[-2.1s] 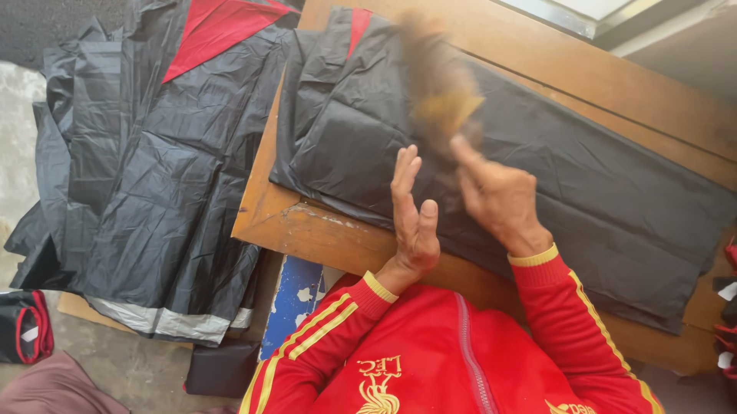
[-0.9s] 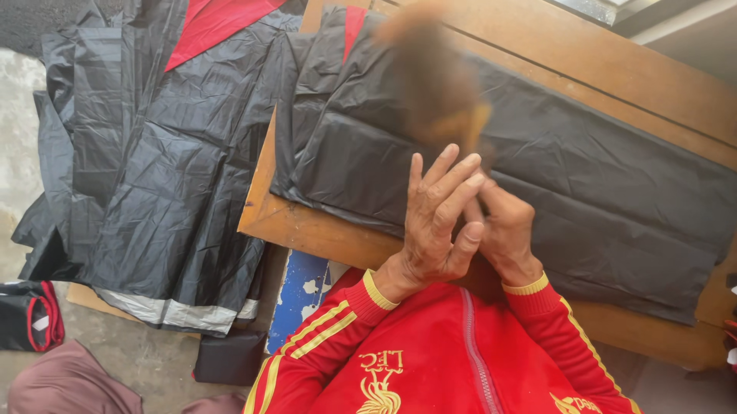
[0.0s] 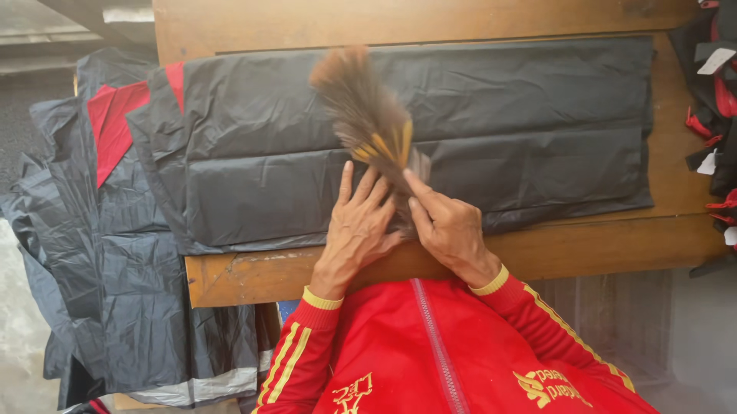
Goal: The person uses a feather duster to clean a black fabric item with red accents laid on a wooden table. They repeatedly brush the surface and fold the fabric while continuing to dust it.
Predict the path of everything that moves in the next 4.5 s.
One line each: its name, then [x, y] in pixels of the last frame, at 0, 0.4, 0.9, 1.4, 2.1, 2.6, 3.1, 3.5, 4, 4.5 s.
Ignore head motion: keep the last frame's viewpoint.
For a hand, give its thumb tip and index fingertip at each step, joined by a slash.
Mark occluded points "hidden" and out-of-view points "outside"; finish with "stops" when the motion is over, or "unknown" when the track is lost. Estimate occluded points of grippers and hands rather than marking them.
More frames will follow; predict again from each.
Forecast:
brown and yellow feather duster: [382, 140] [592, 102] [555, 122] [422, 155] [435, 157] [490, 104] [624, 94] [558, 106] [469, 184] [494, 155]
left hand: [402, 235]/[401, 192] [426, 227]/[418, 174] [443, 238]/[440, 182] [440, 235]/[423, 198] [441, 238]/[428, 192] [419, 146]/[416, 110] [420, 104]/[408, 64] [424, 107]/[421, 82] [405, 228]/[411, 190] [400, 226]/[417, 186]
right hand: [412, 199]/[403, 174] [583, 165]/[584, 138] [561, 185]/[557, 156] [461, 211]/[448, 188] [468, 212]/[456, 190] [497, 176]/[495, 146] [606, 158]/[607, 127] [559, 163]/[575, 159] [514, 210]/[518, 189] [531, 186]/[539, 177]

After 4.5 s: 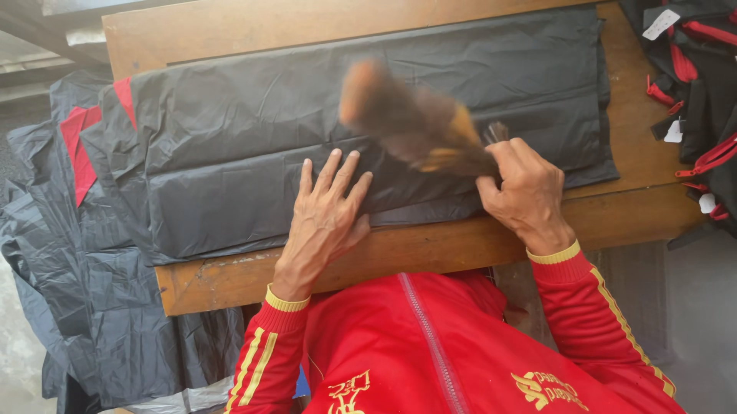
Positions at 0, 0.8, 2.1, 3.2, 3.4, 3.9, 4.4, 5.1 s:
brown and yellow feather duster: [443, 140] [483, 52] outside [427, 136] [445, 122] [498, 102] [544, 83] [560, 72]
black fabric garment with red accents: [363, 138] [384, 135] [368, 134] [328, 159] stops
left hand: [361, 219]/[370, 177] [319, 149]/[341, 124] [337, 111]/[326, 81] [330, 122]/[316, 86] [345, 117]/[329, 76] [461, 104]/[456, 63] [463, 102]/[457, 58] [401, 96]/[397, 58]
right hand: [484, 168]/[489, 158] [532, 55]/[539, 82] [493, 7]/outside [437, 203]/[440, 155] [454, 186]/[456, 147] [513, 156]/[504, 126] [555, 139]/[551, 106] [550, 135]/[557, 95]

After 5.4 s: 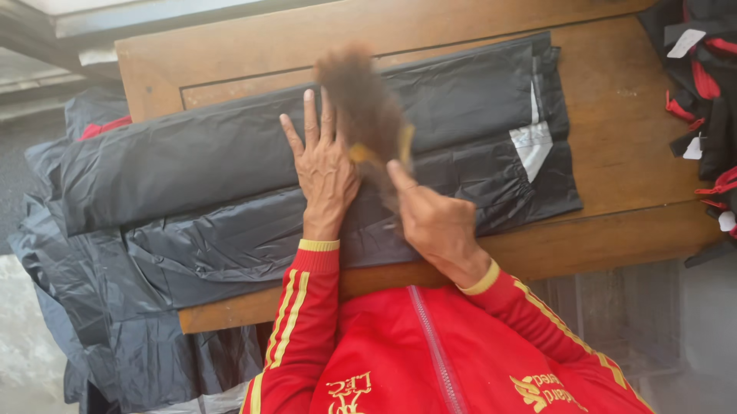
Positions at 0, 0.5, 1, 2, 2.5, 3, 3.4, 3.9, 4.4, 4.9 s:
brown and yellow feather duster: [380, 143] [423, 115] [557, 109] [422, 139] [582, 96] [351, 163] [437, 115] [332, 170] [268, 171] [242, 201]
left hand: [352, 135]/[345, 101] [352, 130]/[337, 93] [421, 126]/[404, 88] [358, 121]/[352, 91] [356, 118]/[353, 92] [321, 134]/[304, 104] [329, 137]/[310, 107] [349, 175]/[303, 147] [281, 211]/[266, 182] [241, 242]/[250, 209]
right hand: [407, 195]/[388, 167] [439, 167]/[431, 136] [555, 165]/[555, 130] [446, 187]/[434, 158] [580, 155]/[581, 123] [381, 211]/[358, 186] [449, 168]/[445, 138] [341, 129]/[344, 89] [327, 130]/[338, 80] [278, 139]/[270, 102]

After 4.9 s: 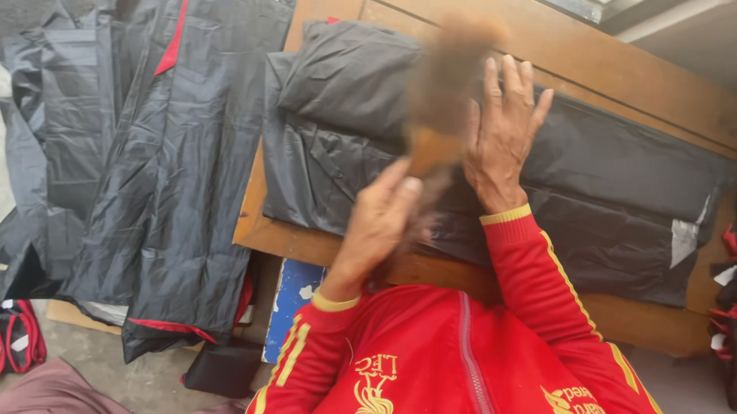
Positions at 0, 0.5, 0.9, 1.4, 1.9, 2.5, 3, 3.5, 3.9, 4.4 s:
brown and yellow feather duster: [435, 144] [327, 115] [411, 135] [581, 202] [545, 249] [574, 207] [374, 150] [629, 211] [736, 258] [666, 270]
black fabric garment with red accents: [489, 170] [489, 170] [489, 170] [489, 170] [535, 181] [567, 186] [570, 197] [584, 190] [635, 190] [635, 190]
left hand: [417, 183]/[426, 155] [323, 147]/[330, 149] [406, 177]/[413, 166] [543, 200]/[570, 188] [515, 135]/[525, 132] [547, 109]/[565, 102] [523, 126]/[540, 124] [511, 132]/[534, 129] [531, 184]/[561, 143] [557, 205]/[575, 168]
right hand: [471, 101]/[490, 64] [461, 100]/[473, 66] [487, 100]/[491, 74] [543, 223]/[566, 195] [558, 282]/[559, 259] [555, 256]/[592, 229] [392, 201]/[393, 194] [633, 256]/[639, 224] [696, 291]/[726, 275] [647, 314]/[670, 288]

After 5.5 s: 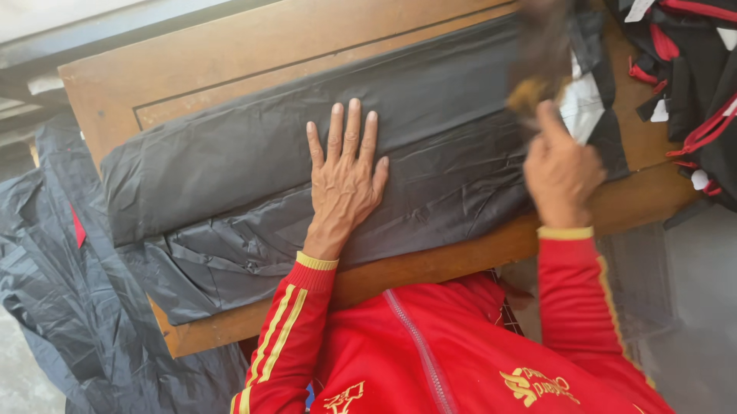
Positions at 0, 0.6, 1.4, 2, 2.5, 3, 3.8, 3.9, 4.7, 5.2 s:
brown and yellow feather duster: [537, 92] [430, 134] [447, 124] [426, 149] [463, 127] [530, 102] [573, 103] [567, 110] [577, 114] [577, 114]
left hand: [386, 158]/[376, 114] [343, 180]/[328, 137] [412, 143]/[389, 101] [408, 147]/[385, 103] [411, 148]/[387, 106] [417, 145]/[389, 101] [370, 142]/[348, 104] [365, 136]/[346, 99] [370, 109]/[346, 66] [368, 110]/[350, 66]
right hand: [545, 137]/[541, 104] [461, 174]/[455, 139] [482, 166]/[469, 133] [459, 190]/[447, 149] [486, 176]/[485, 133] [533, 148]/[543, 116] [563, 155]/[577, 123] [547, 155]/[577, 124] [454, 74]/[489, 20] [325, 127]/[337, 62]

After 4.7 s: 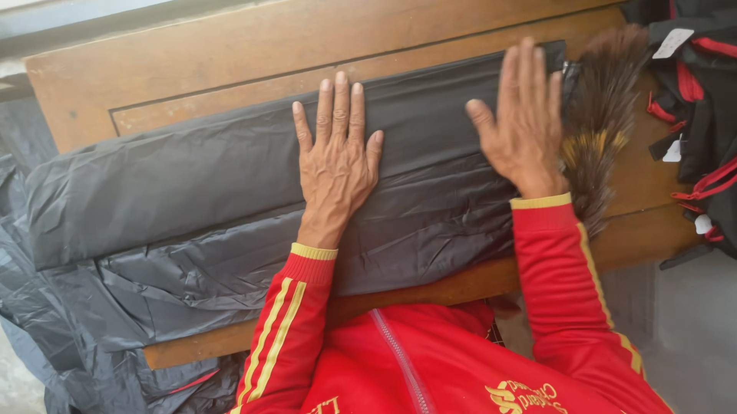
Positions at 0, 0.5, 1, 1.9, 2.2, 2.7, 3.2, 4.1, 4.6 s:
left hand: [380, 131]/[359, 85] [378, 133]/[363, 86] [381, 136]/[356, 89] [275, 132]/[234, 94] [242, 141]/[201, 101] [134, 162]/[83, 133] [125, 159]/[81, 126] [319, 134]/[287, 93] [319, 134]/[290, 91]
right hand: [473, 106]/[515, 48] [332, 153]/[350, 82] [414, 103]/[465, 51] [284, 151]/[310, 88] [247, 162]/[265, 103] [204, 168]/[228, 109] [192, 160]/[202, 95] [306, 152]/[321, 88] [417, 108]/[448, 59]

